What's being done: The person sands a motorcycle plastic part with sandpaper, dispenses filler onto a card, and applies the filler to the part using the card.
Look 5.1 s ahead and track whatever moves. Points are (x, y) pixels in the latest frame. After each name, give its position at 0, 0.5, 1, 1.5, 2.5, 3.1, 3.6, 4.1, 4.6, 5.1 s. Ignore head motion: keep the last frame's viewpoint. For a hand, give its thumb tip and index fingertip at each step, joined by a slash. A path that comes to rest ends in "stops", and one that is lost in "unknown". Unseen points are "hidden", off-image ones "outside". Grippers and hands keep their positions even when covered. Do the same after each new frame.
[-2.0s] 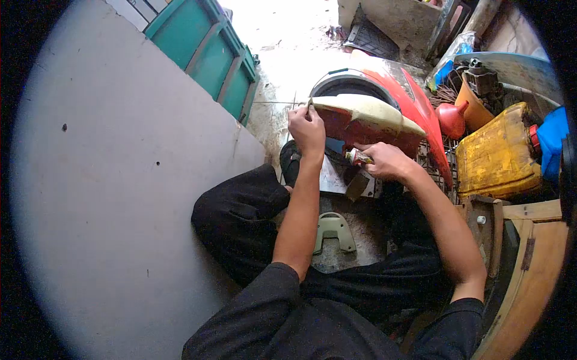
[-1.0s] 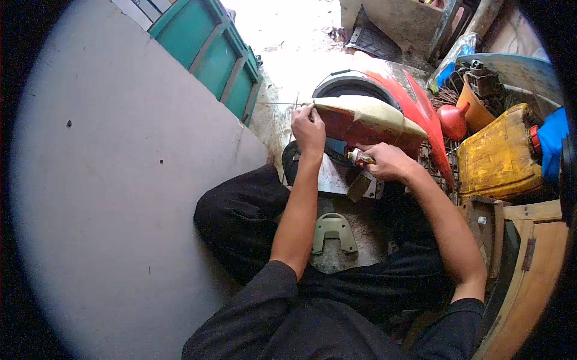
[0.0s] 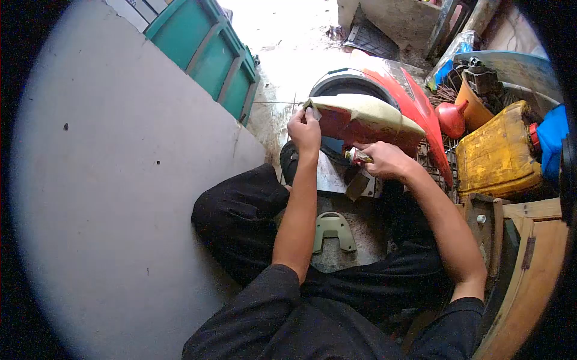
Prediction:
small filler spreader card: (312, 110) (318, 111) (299, 109) (326, 121) (283, 77) (293, 99) (302, 110) (295, 111) (299, 111) (324, 125)
red and white filler tube: (358, 157) (359, 157) (358, 156) (358, 156) (374, 120) (350, 140) (353, 142) (353, 142) (356, 132) (356, 136)
cream and red motorcycle part: (364, 121) (365, 122) (364, 122) (367, 123) (320, 99) (326, 102) (337, 108) (336, 107) (328, 106) (344, 101)
left hand: (308, 109)/(308, 111) (321, 114)/(319, 111) (300, 109)/(298, 107) (324, 117)/(324, 111) (282, 77)/(282, 75) (289, 101)/(292, 97) (295, 108)/(299, 102) (291, 109)/(294, 105) (295, 110)/(295, 110) (321, 120)/(324, 118)
right hand: (367, 167)/(362, 161) (368, 166)/(360, 162) (368, 167)/(359, 162) (368, 164)/(360, 159) (358, 129)/(352, 131) (344, 148)/(336, 140) (353, 151)/(342, 147) (350, 154)/(341, 147) (345, 137)/(343, 143) (341, 136)/(347, 142)

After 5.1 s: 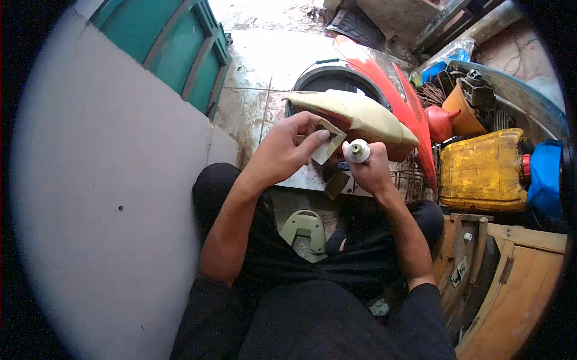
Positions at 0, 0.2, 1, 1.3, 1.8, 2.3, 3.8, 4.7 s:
small filler spreader card: (329, 143) (329, 140) (325, 139) (332, 150) (331, 151) (331, 151) (284, 104) (286, 105)
red and white filler tube: (358, 152) (348, 148) (350, 164) (352, 165) (348, 165) (344, 166) (345, 151) (340, 154)
cream and red motorcycle part: (361, 120) (361, 120) (361, 120) (361, 120) (361, 120) (361, 120) (347, 119) (339, 118)
left hand: (327, 138)/(329, 133) (324, 129)/(327, 125) (319, 131)/(321, 125) (328, 140)/(331, 134) (328, 140)/(331, 135) (327, 140)/(332, 133) (282, 100)/(284, 98) (280, 101)/(282, 101)
right hand: (341, 151)/(347, 157) (337, 156)/(332, 147) (366, 140)/(340, 175) (354, 146)/(337, 164) (346, 159)/(341, 141) (348, 143)/(337, 166) (353, 141)/(352, 139) (348, 159)/(345, 130)

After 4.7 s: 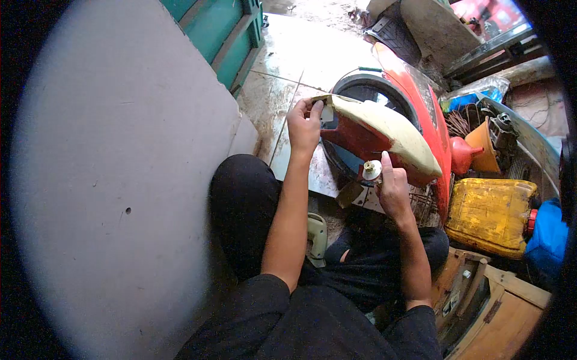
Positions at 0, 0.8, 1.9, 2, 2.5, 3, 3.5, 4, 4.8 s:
small filler spreader card: (325, 108) (331, 115) (330, 111) (330, 109) (332, 113) (328, 115) (325, 104) (335, 121) (323, 104)
cream and red motorcycle part: (382, 138) (386, 139) (388, 141) (389, 140) stops
left hand: (321, 103)/(322, 103) (326, 108)/(330, 101) (327, 112)/(326, 107) (328, 112)/(327, 105) (331, 118)/(328, 107) (325, 116)/(323, 112) (321, 103)/(316, 101) (337, 122)/(337, 114) (320, 104)/(319, 101)
right hand: (378, 179)/(382, 149) (381, 162)/(374, 164) (383, 163)/(378, 173) (381, 166)/(376, 161) (382, 162)/(374, 173) (382, 168)/(377, 161) (386, 165)/(379, 167) (383, 165)/(376, 172) (382, 171)/(378, 152)

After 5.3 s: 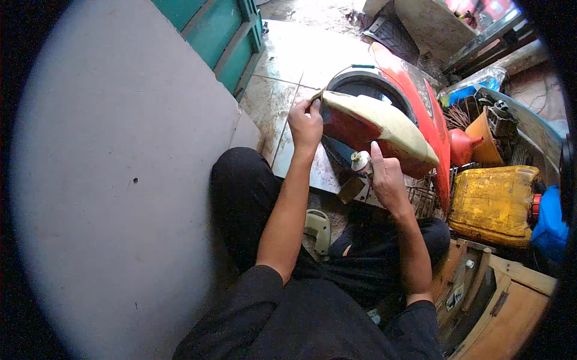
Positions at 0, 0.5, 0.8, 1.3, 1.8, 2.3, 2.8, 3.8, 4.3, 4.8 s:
small filler spreader card: (318, 100) (319, 105) (309, 98) (325, 108) (316, 110) (319, 105) (320, 108) (326, 112) (324, 105) (337, 125)
red and white filler tube: (362, 162) (362, 162) (363, 162) (361, 163) (362, 162) (365, 162) (365, 164) (365, 163) (370, 163) (377, 161)
cream and red motorcycle part: (378, 127) (379, 127) (379, 127) (379, 128) (379, 128) (382, 129) (382, 129) (383, 130) (387, 132) (392, 134)
left hand: (317, 101)/(316, 102) (318, 108)/(318, 108) (306, 100)/(306, 99) (318, 104)/(321, 98) (314, 111)/(314, 108) (317, 105)/(315, 105) (321, 111)/(319, 109) (325, 114)/(326, 108) (326, 106)/(322, 106) (338, 125)/(335, 126)
right hand: (372, 156)/(368, 143) (373, 155)/(367, 144) (375, 149)/(370, 163) (372, 157)/(367, 142) (374, 156)/(368, 143) (381, 149)/(377, 168) (379, 149)/(377, 170) (380, 155)/(374, 147) (387, 154)/(379, 154) (385, 166)/(388, 142)

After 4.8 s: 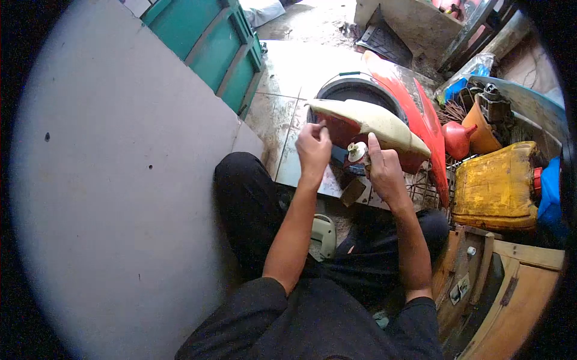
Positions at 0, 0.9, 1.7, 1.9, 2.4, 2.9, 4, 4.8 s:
small filler spreader card: (322, 126) (323, 125) (336, 113) (341, 131) (340, 137) (341, 134) (319, 114) (331, 111)
red and white filler tube: (358, 153) (363, 148) (379, 143) (377, 149) (360, 148) (361, 148) (372, 140) (371, 143)
left hand: (322, 126)/(321, 128) (324, 127)/(324, 123) (333, 108)/(333, 103) (338, 123)/(340, 119) (338, 129)/(342, 126) (339, 128)/(342, 126) (320, 110)/(322, 108) (332, 114)/(329, 109)
right hand: (367, 157)/(366, 134) (374, 142)/(369, 148) (373, 153)/(384, 133) (376, 155)/(389, 132) (369, 137)/(361, 151) (371, 135)/(360, 155) (384, 134)/(374, 153) (385, 135)/(379, 157)

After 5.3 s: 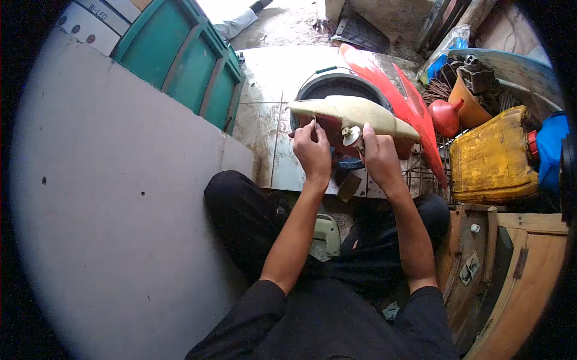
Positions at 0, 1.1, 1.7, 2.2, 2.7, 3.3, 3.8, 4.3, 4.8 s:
small filler spreader card: (314, 121) (334, 135) (303, 111) (313, 125) (295, 106) (335, 126) (323, 114) (334, 134) (296, 114)
red and white filler tube: (352, 137) (360, 135) (362, 134) (361, 135) (361, 135) (368, 135) stops
cream and red motorcycle part: (352, 119) (358, 120) stops
left hand: (318, 126)/(315, 122) (329, 133)/(332, 128) (305, 114)/(302, 110) (313, 130)/(310, 124) (294, 109)/(294, 105) (333, 122)/(335, 122) (327, 121)/(322, 114) (333, 140)/(331, 132) (297, 116)/(294, 114)
right hand: (366, 127)/(363, 146) (375, 126)/(370, 150) (370, 138)/(374, 124) (367, 147)/(371, 123) (371, 137)/(373, 126) (380, 135)/(377, 128) (380, 141)/(385, 120) (383, 140)/(385, 123) (376, 144)/(383, 118)

